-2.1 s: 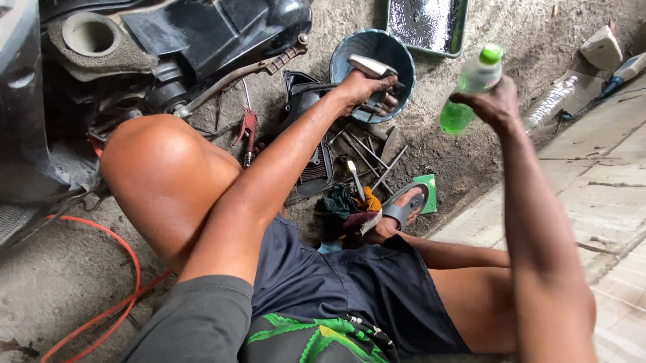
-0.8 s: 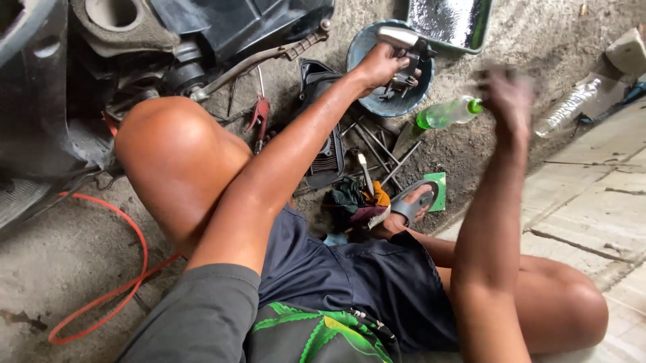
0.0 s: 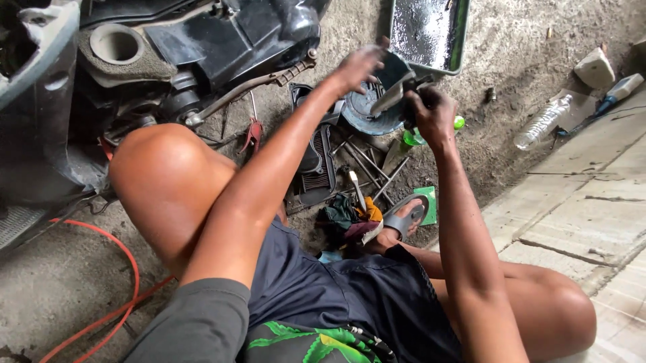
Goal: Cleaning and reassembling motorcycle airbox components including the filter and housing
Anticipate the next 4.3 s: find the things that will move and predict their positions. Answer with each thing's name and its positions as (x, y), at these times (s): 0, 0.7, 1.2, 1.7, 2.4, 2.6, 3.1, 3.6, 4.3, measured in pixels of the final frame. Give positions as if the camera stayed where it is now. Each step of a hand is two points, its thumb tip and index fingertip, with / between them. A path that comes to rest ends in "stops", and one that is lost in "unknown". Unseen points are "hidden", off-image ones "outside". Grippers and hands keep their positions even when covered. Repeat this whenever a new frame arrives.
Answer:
black and silver motorcycle part: (400, 96) (390, 105) (387, 106) (396, 104) (394, 104) (394, 102) (392, 106) (394, 107) (406, 93)
left hand: (384, 49)/(380, 47) (407, 88)/(408, 79) (405, 67)/(393, 85) (404, 88)/(397, 83) (404, 86)/(402, 84) (398, 79)/(395, 84) (401, 95)/(396, 85) (403, 94)/(392, 83) (375, 101)/(384, 103)
right hand: (411, 95)/(410, 96) (397, 102)/(394, 101) (398, 105)/(399, 106) (412, 95)/(412, 104) (403, 97)/(409, 102) (409, 96)/(409, 99) (404, 101)/(407, 99) (394, 110)/(396, 110) (407, 98)/(408, 99)

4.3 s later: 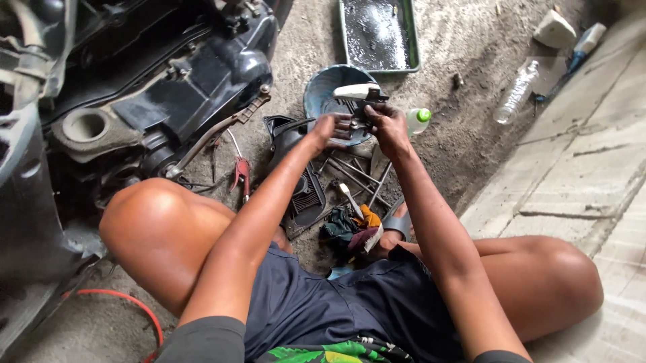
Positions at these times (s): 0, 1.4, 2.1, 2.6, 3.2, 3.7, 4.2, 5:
black and silver motorcycle part: (363, 102) (347, 98) (335, 91) (327, 91) (337, 95) (363, 75) (376, 81) (357, 87)
small cleaning brush: (351, 200) (376, 167) (384, 106) (381, 117) (349, 197) (349, 197) (349, 197) hidden
orange air hose: (141, 306) (141, 306) (141, 306) (141, 306) (141, 306) (141, 306) (141, 306) (185, 318)
left hand: (339, 115)/(350, 114) (355, 105)/(358, 106) (333, 78)/(340, 102) (321, 82)/(329, 71) (329, 79)/(333, 109) (370, 69)/(368, 105) (308, 87)/(300, 80) (248, 189)/(240, 193)
right hand: (364, 106)/(367, 107) (376, 172)/(384, 179) (392, 100)/(398, 108) (399, 112)/(409, 109) (367, 106)/(352, 111) (361, 89)/(356, 85) (377, 80)/(368, 73) (351, 94)/(369, 97)

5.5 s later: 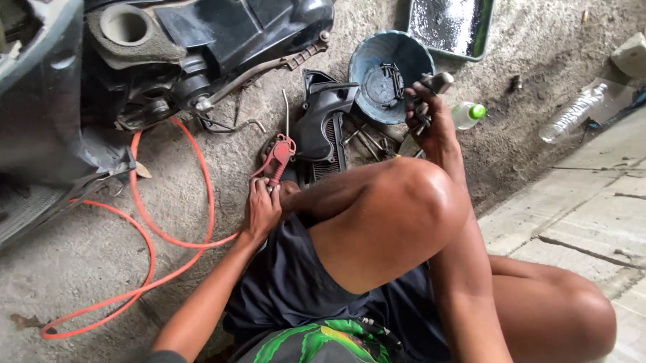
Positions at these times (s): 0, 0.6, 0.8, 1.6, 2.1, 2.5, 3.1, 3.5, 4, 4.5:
black and silver motorcycle part: (429, 96) (461, 100) (455, 102) (402, 65) (357, 78) (379, 58) (382, 48) (374, 45) (376, 40) (386, 49)
red air blow gun: (279, 156) (381, 75) (413, 78) (425, 81) (415, 87) (438, 117) (399, 156) (390, 150) (394, 146) (399, 146)
orange air hose: (197, 246) (221, 174) (229, 164) (314, 157) (315, 183) (314, 208) (315, 268) (316, 269) (314, 265) (315, 262)
left hand: (278, 187)/(270, 184) (366, 119)/(362, 119) (396, 119)/(388, 123) (432, 88)/(399, 32) (344, 45)/(372, 47) (392, 44)/(391, 16) (391, 32)/(396, 34) (384, 29)/(393, 28) (386, 43)/(391, 30) (397, 64)/(405, 40)
right hand: (418, 83)/(410, 89) (455, 82)/(419, 78) (452, 85)/(411, 81) (393, 71)/(397, 68) (412, 88)/(448, 66) (444, 110)/(417, 116) (391, 151)/(377, 166) (382, 149)/(371, 161) (383, 144)/(373, 163) (389, 146)/(373, 158)

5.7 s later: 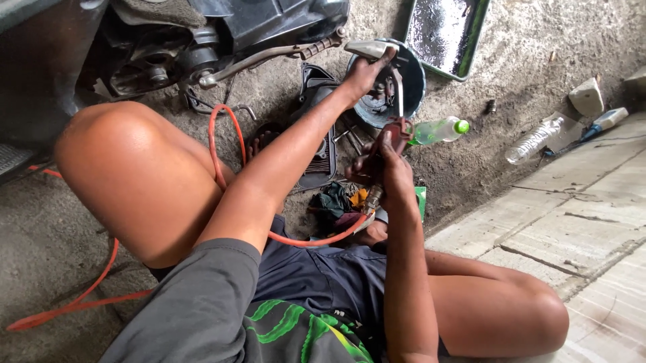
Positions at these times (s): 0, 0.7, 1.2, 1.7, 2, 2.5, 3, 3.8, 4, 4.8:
black and silver motorcycle part: (376, 58) (373, 67) (380, 69) (377, 62) (381, 74) (387, 79) (373, 85) (387, 65) (404, 69) (395, 130)
red air blow gun: (394, 140) (387, 144) (393, 156) (391, 162) (397, 156) (395, 153) (403, 164) (368, 177) (389, 172) (401, 172)
orange air hose: (308, 243) (305, 246) (307, 252) (306, 263) (307, 262) (307, 267) (315, 271) (301, 284) (300, 277) (316, 266)
left hand: (389, 49)/(398, 63) (398, 76)/(387, 69) (383, 41)/(400, 70) (401, 65)/(399, 70) (383, 73)/(382, 79) (382, 74)/(401, 97) (391, 64)/(395, 78) (384, 89)/(374, 91) (390, 98)/(380, 101) (378, 164)/(377, 148)
right hand: (392, 134)/(369, 147) (379, 138)/(364, 153) (387, 149)/(371, 164) (386, 157)/(368, 169) (394, 154)/(374, 165) (386, 154)/(368, 165) (398, 165)/(373, 175) (365, 176)/(347, 180) (382, 174)/(362, 176) (402, 167)/(377, 171)

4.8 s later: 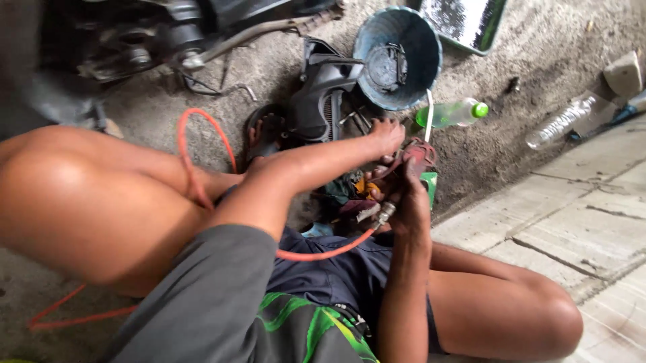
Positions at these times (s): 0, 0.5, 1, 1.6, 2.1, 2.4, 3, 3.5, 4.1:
black and silver motorcycle part: (405, 117) (398, 154) (398, 154) (398, 154) (398, 154) hidden hidden hidden hidden
red air blow gun: (414, 160) (384, 142) (379, 158) (377, 151) (383, 158) (405, 161) (415, 151) (414, 139) (413, 124)
orange air hose: (318, 256) (322, 243) (311, 268) (311, 268) (303, 277) (297, 256) (295, 245) (296, 241) (306, 230)
black plastic airbox cover: (321, 99) (332, 98) (297, 95) (295, 106) (346, 83) (398, 82) (409, 103) (403, 112) (413, 84)
left hand: (393, 147)/(393, 129) (365, 107)/(318, 65) (337, 57)/(339, 68) (315, 57)/(349, 69) (366, 60)/(370, 69) (377, 75)/(371, 60) (382, 76)/(390, 88) (358, 67)/(371, 83) (363, 73)/(373, 73)
right hand: (415, 155)/(388, 158) (376, 143)/(361, 156) (387, 148)/(358, 169) (370, 151)/(361, 174) (381, 154)/(358, 170) (402, 155)/(376, 155) (411, 139)/(396, 160) (410, 128)/(394, 150) (412, 111)/(386, 123)

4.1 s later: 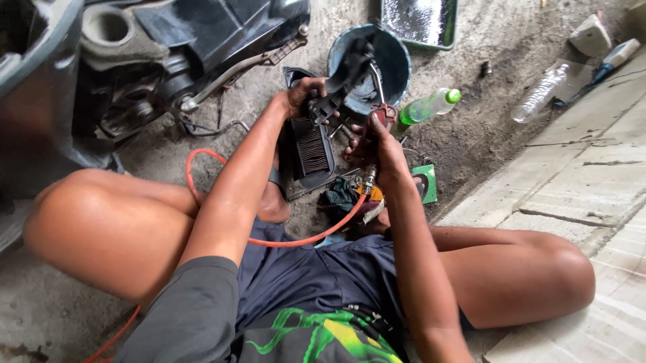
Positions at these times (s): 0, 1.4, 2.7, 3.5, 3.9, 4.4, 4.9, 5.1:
red air blow gun: (381, 123) (397, 96) (386, 106) (385, 98) (378, 101) (372, 96) (397, 92) (408, 116)
orange air hose: (308, 241) (328, 266) (291, 251) (305, 246) (306, 248) (305, 246) (312, 242) (324, 250)
black plastic airbox cover: (341, 79) (339, 59) (308, 68) (326, 75) (323, 76) (323, 74) (328, 71) (333, 75)
left hand: (326, 91)/(335, 89) (353, 79)/(358, 79) (318, 69)/(324, 73) (326, 86)/(345, 88) (326, 93)/(329, 94) (325, 95)/(330, 96) (337, 69)/(350, 79) (342, 48)/(358, 63)
right hand: (376, 112)/(357, 129) (389, 93)/(379, 111) (379, 103)/(359, 128) (379, 94)/(362, 121) (370, 98)/(358, 125) (362, 95)/(356, 117) (383, 91)/(370, 113) (398, 107)/(392, 131)

